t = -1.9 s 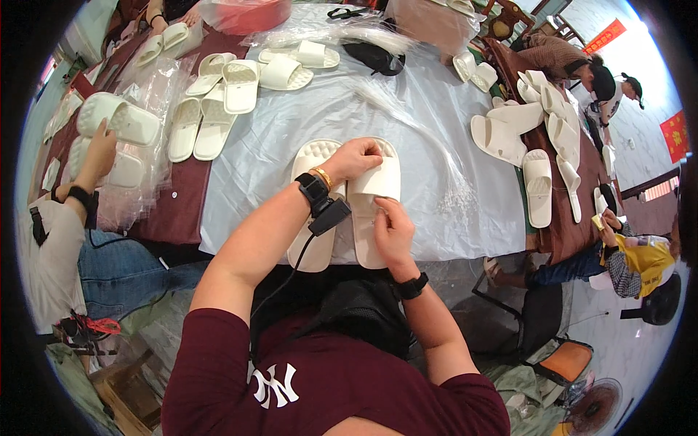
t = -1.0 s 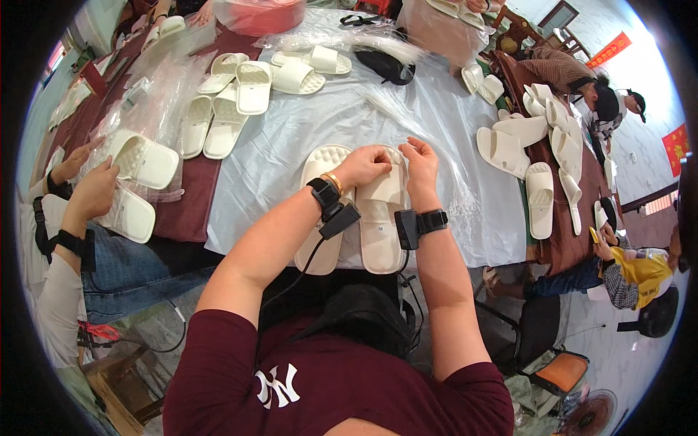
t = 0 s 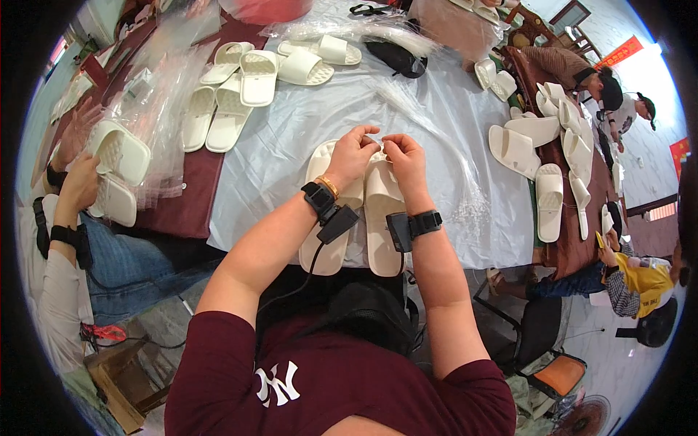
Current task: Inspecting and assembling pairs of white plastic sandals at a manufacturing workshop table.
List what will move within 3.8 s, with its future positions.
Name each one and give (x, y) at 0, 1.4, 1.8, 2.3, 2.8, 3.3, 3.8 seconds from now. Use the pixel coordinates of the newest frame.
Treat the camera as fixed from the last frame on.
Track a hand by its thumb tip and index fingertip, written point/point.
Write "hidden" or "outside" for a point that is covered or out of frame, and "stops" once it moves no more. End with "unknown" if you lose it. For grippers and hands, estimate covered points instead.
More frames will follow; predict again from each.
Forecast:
left hand: (375, 146)/(376, 133) (373, 148)/(373, 135) (372, 149)/(371, 137) (375, 147)/(373, 145) (373, 148)/(373, 150) (366, 153)/(363, 144) (370, 212)/(348, 212)
right hand: (387, 143)/(382, 141) (382, 146)/(379, 147) (380, 150)/(377, 151) (387, 146)/(383, 146) (383, 148)/(379, 149) (399, 138)/(394, 136) (419, 152)/(412, 150)

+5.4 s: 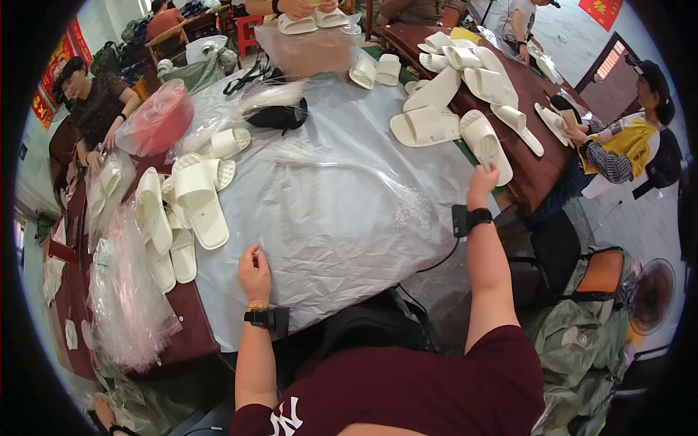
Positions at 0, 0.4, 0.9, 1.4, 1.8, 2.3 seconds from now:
white plastic sandal: (485, 146) (478, 144) (515, 130) (351, 196) (269, 249) (263, 258)
white plastic sandal: (517, 128) (517, 128) (497, 127) (323, 221) (295, 213) (300, 219)
left hand: (262, 253)/(258, 246) (259, 254)/(256, 248) (259, 254)/(256, 248) (254, 255)/(258, 248) (265, 261)/(258, 253) (259, 258)/(246, 254)
right hand: (481, 166)/(491, 163) (493, 169)/(498, 175) (525, 165)/(518, 160) (389, 250)/(377, 237) (336, 238)/(335, 230) (316, 212)/(324, 181)

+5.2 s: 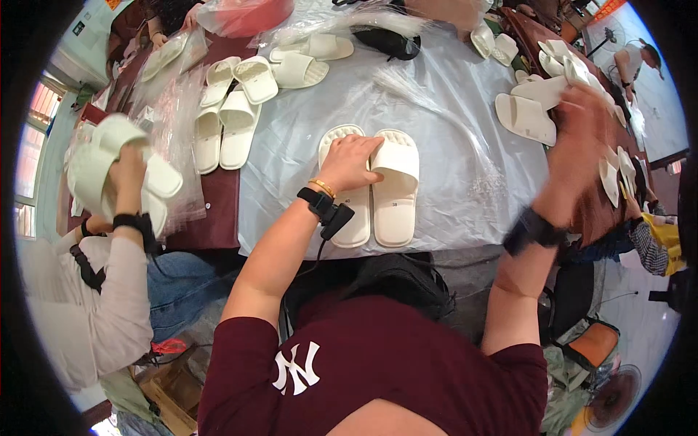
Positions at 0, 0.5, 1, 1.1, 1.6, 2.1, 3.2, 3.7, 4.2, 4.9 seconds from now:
thin clear plastic tie: hidden (461, 119) (456, 118) (463, 121) (467, 116) (483, 102) (433, 149) (402, 129) (389, 144) (348, 175)
left hand: (379, 176)/(381, 139) (378, 177)/(380, 140) (378, 173)/(379, 137) (383, 173)/(383, 137) (388, 176)/(388, 138) (388, 173)/(388, 137) (418, 158)/(414, 155) (377, 137)/(373, 138) (399, 177)/(400, 171) (342, 182)/(339, 177)
right hand: (549, 88)/(547, 80) (463, 123)/(465, 122) (465, 121)/(466, 120) (468, 122)/(469, 121) (478, 115)/(479, 115) (490, 101)/(491, 101) (442, 158)/(442, 156) (475, 133)/(473, 127) (401, 153)/(393, 140) (434, 157)/(435, 137)

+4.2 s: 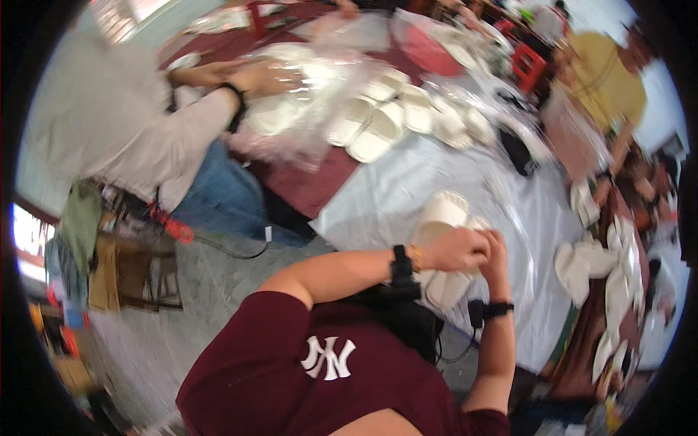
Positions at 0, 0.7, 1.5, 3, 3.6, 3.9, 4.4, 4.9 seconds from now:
thin clear plastic tie: (483, 232) (451, 234) (439, 274) (470, 254) (463, 217) (465, 215) (480, 209) (460, 197)
left hand: (483, 259)/(483, 256) (444, 235)/(443, 231) (416, 262)/(418, 257) (440, 249)/(443, 242) (437, 190)/(429, 192) (435, 192)/(431, 191) (473, 200)/(473, 199) (437, 172)/(439, 170)
right hand: (480, 244)/(481, 230) (509, 261)/(518, 248) (455, 293)/(457, 289) (491, 273)/(494, 267) (495, 237)/(495, 235) (496, 235)/(497, 233) (481, 219)/(487, 213) (479, 221)/(483, 214)

